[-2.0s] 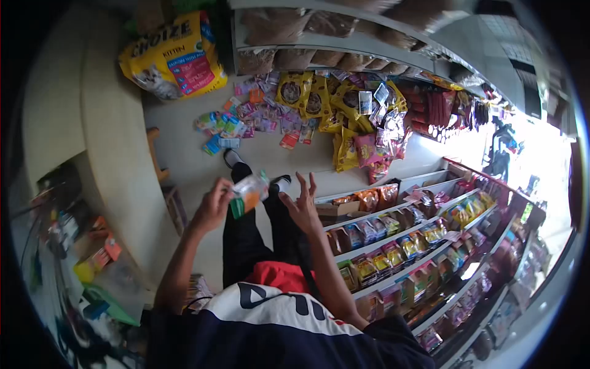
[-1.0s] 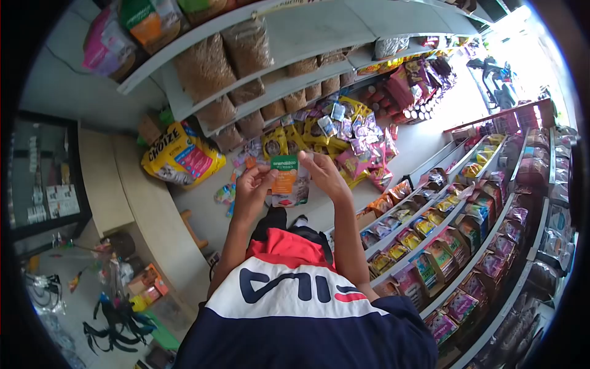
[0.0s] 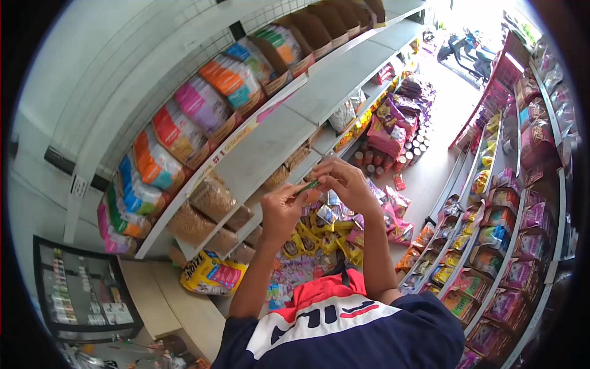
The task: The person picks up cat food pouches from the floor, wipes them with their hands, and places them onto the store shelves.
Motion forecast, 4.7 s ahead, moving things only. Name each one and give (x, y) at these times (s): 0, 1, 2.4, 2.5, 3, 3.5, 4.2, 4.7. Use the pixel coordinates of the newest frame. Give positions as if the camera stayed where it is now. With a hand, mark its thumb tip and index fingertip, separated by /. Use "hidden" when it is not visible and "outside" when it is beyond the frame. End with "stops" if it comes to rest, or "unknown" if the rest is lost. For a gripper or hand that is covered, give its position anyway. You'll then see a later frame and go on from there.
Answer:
green and orange cat food pouch: (309, 186) (286, 41) (286, 46) stops
left hand: (311, 193)/(309, 186) (259, 134)/(233, 110) (253, 149)/(229, 127) (247, 170)/(226, 155) (210, 277)/(207, 274) (182, 302)/(180, 296) (195, 324)/(198, 319) (202, 315)/(204, 309)
right hand: (322, 177)/(320, 175) (286, 20)/(289, 18) (308, 69)/(306, 57) (327, 85)/(323, 74) (319, 141)/(309, 139) (247, 226)/(242, 224) (236, 302)/(238, 294) (231, 300)/(233, 296)

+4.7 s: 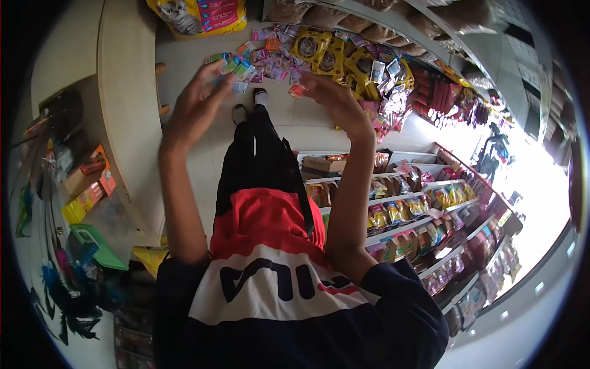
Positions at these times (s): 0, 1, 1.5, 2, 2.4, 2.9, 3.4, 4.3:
blue and green cat food pouch: (243, 69) (243, 69) (243, 69) (250, 70) (273, 94) (278, 123) (384, 216) (494, 220)
left hand: (230, 76)/(221, 58) (230, 90)/(222, 85) (237, 80)/(222, 68) (250, 82)/(243, 70) (277, 99)/(274, 92) (278, 128)/(273, 113) (394, 213)/(390, 192) (507, 213)/(502, 202)
right hand: (313, 88)/(307, 76) (251, 111)/(252, 110) (296, 92)/(297, 94) (275, 72)/(275, 75) (285, 87)/(287, 90) (282, 122)/(287, 109) (392, 211)/(401, 185) (500, 223)/(502, 202)

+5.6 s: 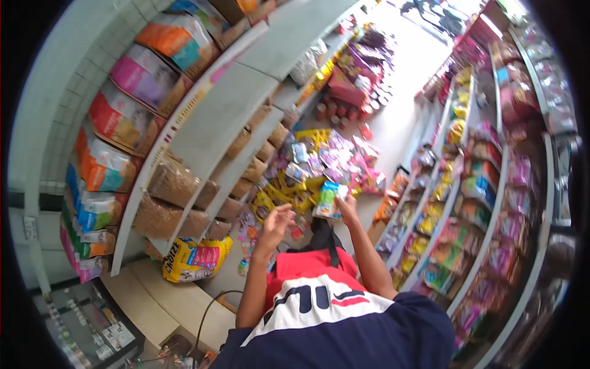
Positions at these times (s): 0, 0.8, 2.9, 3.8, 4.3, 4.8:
blue and green cat food pouch: (330, 200) (303, 145) hidden hidden hidden hidden
blue and green cat food pouch: hidden hidden (300, 199) (300, 199) (299, 202) (294, 175)
left hand: (288, 213)/(288, 205) (293, 155)/(284, 148) (232, 80)/(216, 41) (306, 200)/(306, 196) (291, 201)/(290, 198) (290, 195)/(289, 186)
right hand: (335, 196)/(335, 197) (310, 138)/(309, 140) (220, 40)/(222, 40) (318, 208)/(315, 211) (300, 210)/(303, 213) (299, 189)/(297, 192)

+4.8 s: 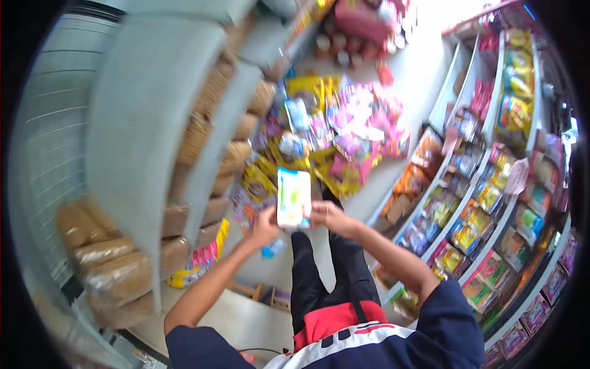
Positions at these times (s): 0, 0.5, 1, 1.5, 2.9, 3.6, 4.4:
blue and green cat food pouch: (294, 198) outside hidden hidden hidden hidden hidden
blue and green cat food pouch: hidden hidden hidden hidden hidden (337, 151) outside
left hand: (291, 227)/(287, 205) outside unknown
right hand: (305, 214)/(301, 216) outside unknown

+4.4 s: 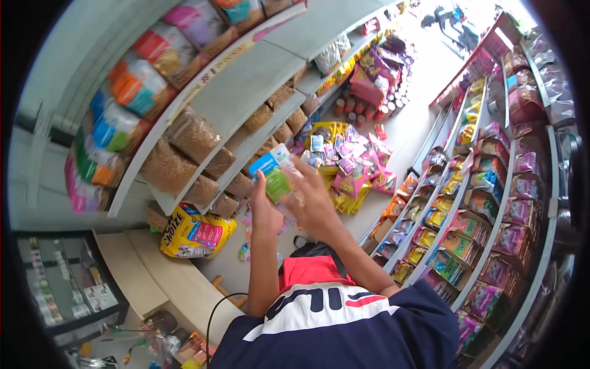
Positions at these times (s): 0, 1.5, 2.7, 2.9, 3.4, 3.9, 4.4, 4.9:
blue and green cat food pouch: (277, 178) (225, 244) (328, 111) (328, 96) (331, 38) outside outside outside
left hand: (257, 171)/(276, 165) (211, 223)/(212, 188) (310, 123)/(309, 103) (299, 115)/(303, 101) (334, 60)/(320, 50) (291, 12)/outside (270, 11)/outside (269, 10)/outside
right hand: (283, 198)/(289, 165) (220, 236)/(210, 193) (318, 112)/(296, 67) (324, 127)/(296, 85) (329, 33)/(336, 42) outside (264, 11)/(269, 12) (257, 11)/(262, 11)

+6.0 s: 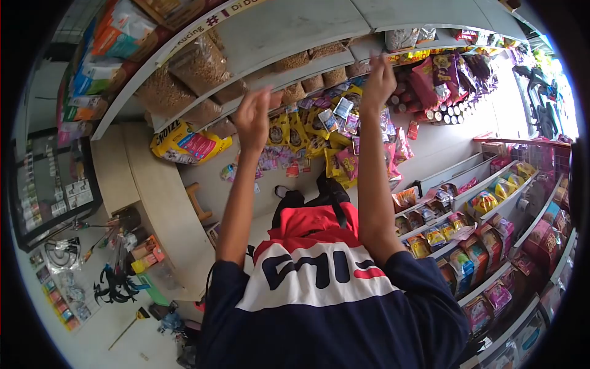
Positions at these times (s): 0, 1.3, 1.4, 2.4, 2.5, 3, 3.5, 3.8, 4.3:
blue and green cat food pouch: hidden (225, 172) (225, 172) (216, 166) (215, 163) (216, 161) (149, 199) (150, 203) (178, 193)
left hand: (264, 96)/(269, 86) (207, 207)/(210, 206) (209, 201)/(212, 200) (202, 207)/(204, 206) (208, 207)/(210, 205) (203, 168)/(212, 154) (147, 214)/(155, 190) (145, 217)/(160, 201) (141, 215)/(184, 180)
right hand: (380, 59)/(380, 50) (238, 180)/(241, 183) (242, 180)/(246, 182) (214, 154)/(216, 153) (212, 150)/(214, 148) (206, 146)/(210, 133) (153, 242)/(138, 212) (134, 243)/(120, 209) (165, 253)/(155, 203)

